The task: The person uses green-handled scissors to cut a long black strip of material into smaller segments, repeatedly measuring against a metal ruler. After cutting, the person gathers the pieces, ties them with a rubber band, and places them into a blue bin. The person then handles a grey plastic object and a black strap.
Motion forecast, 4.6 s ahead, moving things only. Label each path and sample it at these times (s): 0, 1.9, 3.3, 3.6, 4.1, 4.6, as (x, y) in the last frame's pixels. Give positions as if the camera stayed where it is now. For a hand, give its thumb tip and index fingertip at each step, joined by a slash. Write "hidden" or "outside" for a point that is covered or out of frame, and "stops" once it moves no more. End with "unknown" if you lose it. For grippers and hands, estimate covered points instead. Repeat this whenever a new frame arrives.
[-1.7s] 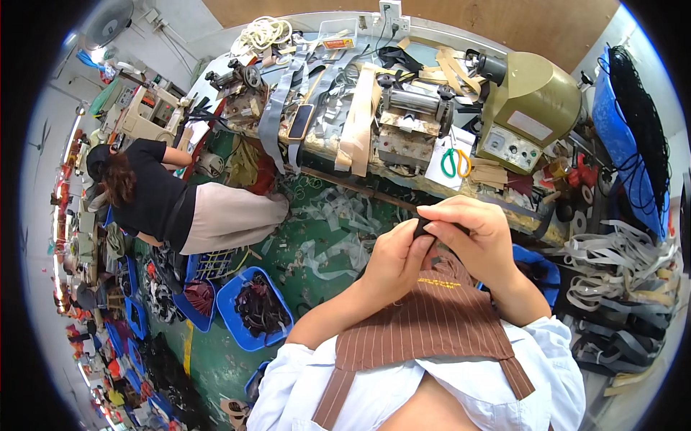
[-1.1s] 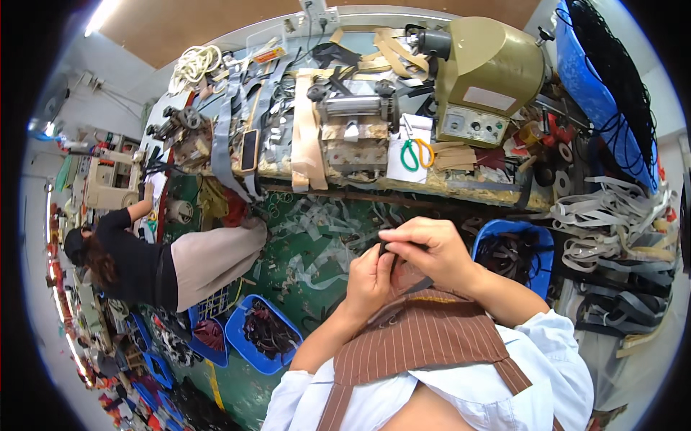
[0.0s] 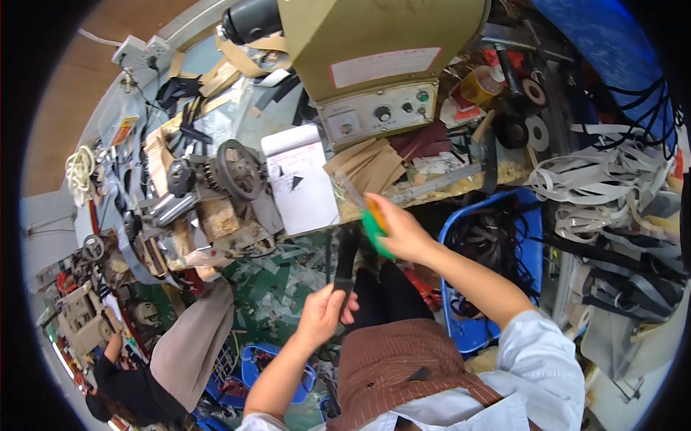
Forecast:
green and orange handled scissors: (367, 212) (445, 170) (440, 176) (425, 211) (384, 210) (401, 187)
long black strip: (343, 282) (406, 208) (402, 209) (375, 187) (368, 195) (390, 228)
left hand: (339, 289)/(352, 298) (383, 225)/(378, 226) (389, 223)/(383, 218) (374, 201)/(371, 205) (368, 203)/(370, 207) (395, 240)/(378, 194)
right hand: (375, 235)/(371, 194) (450, 185)/(444, 158) (446, 187)/(442, 161) (439, 243)/(432, 209) (387, 238)/(387, 227) (409, 223)/(401, 194)

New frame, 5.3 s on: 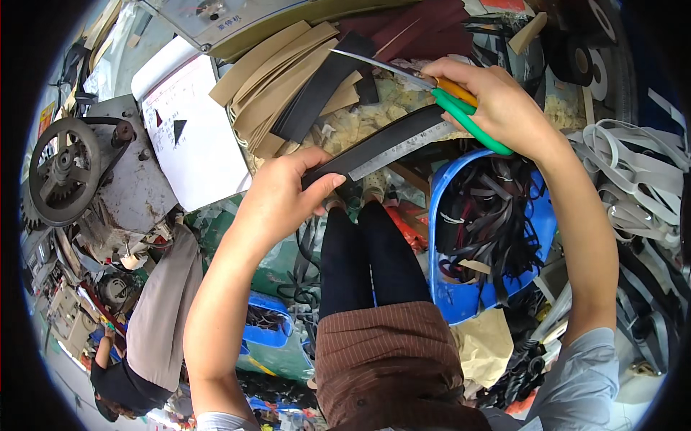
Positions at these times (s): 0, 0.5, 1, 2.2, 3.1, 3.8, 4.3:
green and orange handled scissors: (436, 91) (435, 94) (460, 94) (390, 123) (435, 92) (446, 92) (346, 174)
long black strip: (362, 152) (359, 150) (365, 149) (328, 207) (359, 148) (366, 145) (270, 124)
left hand: (340, 181)/(327, 174) (337, 174)/(325, 164) (338, 174)/(331, 168) (357, 245)/(295, 97) (333, 174)/(321, 166) (341, 165)/(327, 150) (282, 136)/(288, 138)
right hand: (441, 101)/(426, 71) (440, 104)/(429, 76) (457, 111)/(453, 66) (368, 217)/(351, 130) (439, 101)/(426, 73) (451, 104)/(435, 70) (330, 214)/(332, 170)

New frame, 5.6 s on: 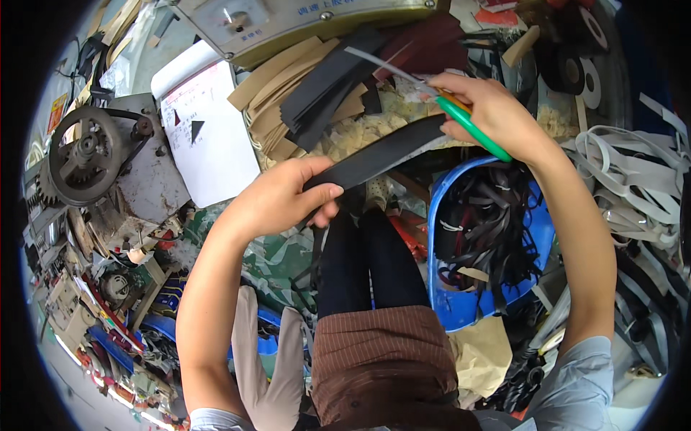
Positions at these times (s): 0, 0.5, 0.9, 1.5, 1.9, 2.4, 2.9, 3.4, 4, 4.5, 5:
green and orange handled scissors: (438, 98) (430, 99) (437, 101) (565, 118) (350, 166) (394, 129) (524, 66) (426, 99) (433, 102) (554, 72) (337, 159)
long black strip: (365, 164) (363, 153) (368, 152) (314, 137) (286, 136) (303, 169) (374, 188) (362, 153) (366, 153) (338, 139) (281, 130)
left hand: (340, 188)/(333, 192) (343, 177)/(332, 175) (345, 175)/(332, 168) (323, 158)/(321, 161) (307, 138)/(311, 144) (320, 179)/(313, 141) (333, 260)/(345, 212) (341, 177)/(328, 170) (345, 174)/(333, 166) (332, 163)/(324, 160) (296, 136)/(299, 140)
right hand: (450, 122)/(430, 91) (442, 112)/(427, 82) (444, 114)/(432, 86) (489, 148)/(488, 85) (324, 201)/(341, 173) (354, 194)/(355, 149) (508, 127)/(482, 52) (440, 104)/(422, 87) (438, 112)/(427, 89) (481, 109)/(482, 52) (308, 199)/(336, 172)

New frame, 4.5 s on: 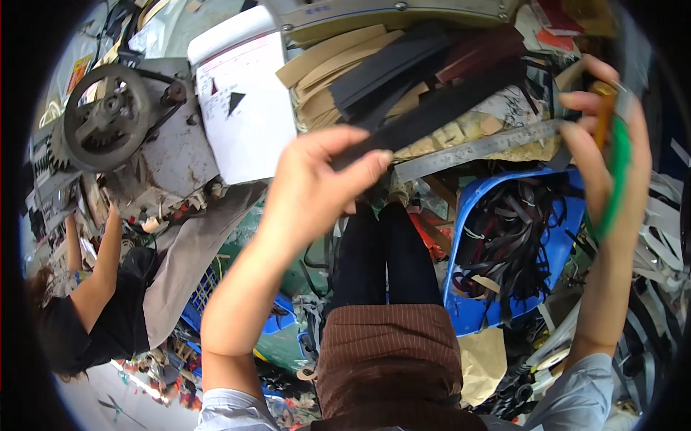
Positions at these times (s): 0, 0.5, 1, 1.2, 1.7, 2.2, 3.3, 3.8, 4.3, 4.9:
green and orange handled scissors: (615, 119) (396, 157) (456, 129) (557, 112) (485, 108) (486, 110) (515, 157) (519, 174) (468, 220) (556, 206)
long black strip: (394, 135) (339, 115) (363, 172) (422, 223) (413, 152) (412, 150) (472, 209) (458, 205) (444, 186) (461, 250)
left hand: (386, 159)/(374, 153) (356, 124)/(355, 129) (382, 185)/(366, 110) (406, 268)/(418, 130) (387, 174)/(376, 163) (387, 170)/(374, 159) (470, 249)/(478, 238) (467, 208)/(483, 233) (462, 200)/(474, 222) (456, 212)/(462, 278)
right hand: (544, 136)/(554, 80) (364, 194)/(388, 169) (414, 179)/(415, 120) (509, 200)/(486, 100) (497, 122)/(483, 91) (491, 120)/(482, 95) (504, 221)/(474, 161) (486, 199)/(484, 136) (450, 223)/(463, 165) (506, 259)/(509, 177)

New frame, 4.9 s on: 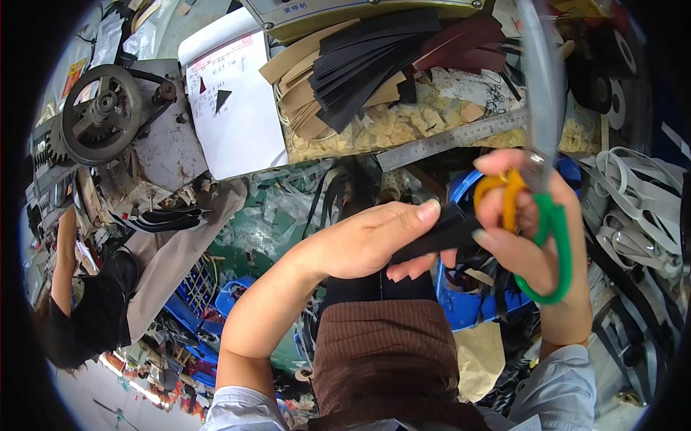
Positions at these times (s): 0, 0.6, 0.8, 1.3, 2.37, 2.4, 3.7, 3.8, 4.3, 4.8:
green and orange handled scissors: (534, 183) (571, 140) (554, 206) (429, 280) (437, 229) (439, 227) (476, 87) (460, 95) (453, 100) (458, 104)
long black strip: (441, 234) (449, 226) (395, 225) (369, 255) (369, 257) (369, 257) (390, 146) stops
left hand: (432, 195)/(446, 264) (410, 252)/(418, 281) (384, 245)/(393, 274) (356, 268)/(362, 295) (357, 232)/(388, 271) (358, 234)/(388, 272) (350, 178)/(340, 178) (356, 168)/(346, 167) (354, 162)/(346, 152) (364, 163)/(353, 148)
right hand: (485, 239)/(485, 158) (530, 180)/(533, 112) (527, 245)/(531, 173) (418, 330)/(407, 263) (392, 263)/(399, 206) (392, 264)/(401, 204) (478, 126)/(459, 83) (473, 117)/(455, 86) (458, 108)/(449, 83) (459, 114)/(452, 87)

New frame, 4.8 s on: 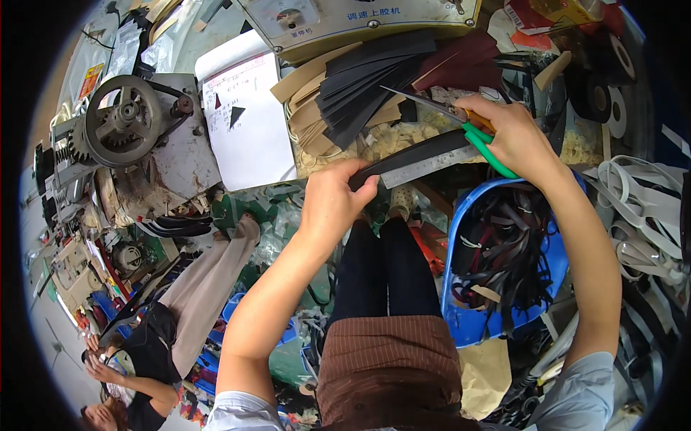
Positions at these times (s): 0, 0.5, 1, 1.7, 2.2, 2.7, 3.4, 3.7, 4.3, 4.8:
green and orange handled scissors: (465, 122) (448, 207) (379, 157) (503, 115) (456, 114) (455, 118) (463, 120) (580, 112) (383, 163) (465, 147)
long black strip: (399, 159) (333, 122) (317, 119) (397, 187) (396, 159) (394, 160) (397, 160) (358, 138) (322, 126) (327, 196)
left hand: (375, 180)/(365, 165) (337, 135)/(335, 138) (330, 124)/(333, 133) (354, 234)/(365, 193) (373, 176)/(362, 167) (375, 179)/(363, 167) (373, 177)/(365, 166) (363, 161)/(358, 157) (339, 130)/(340, 137) (348, 204)/(328, 132)
right hand: (466, 132)/(459, 105) (442, 231)/(437, 172) (364, 175)/(374, 170) (494, 154)/(479, 109) (462, 120)/(450, 101) (460, 125)/(452, 103) (468, 126)/(457, 100) (506, 140)/(515, 66) (363, 185)/(376, 170) (418, 190)/(424, 117)

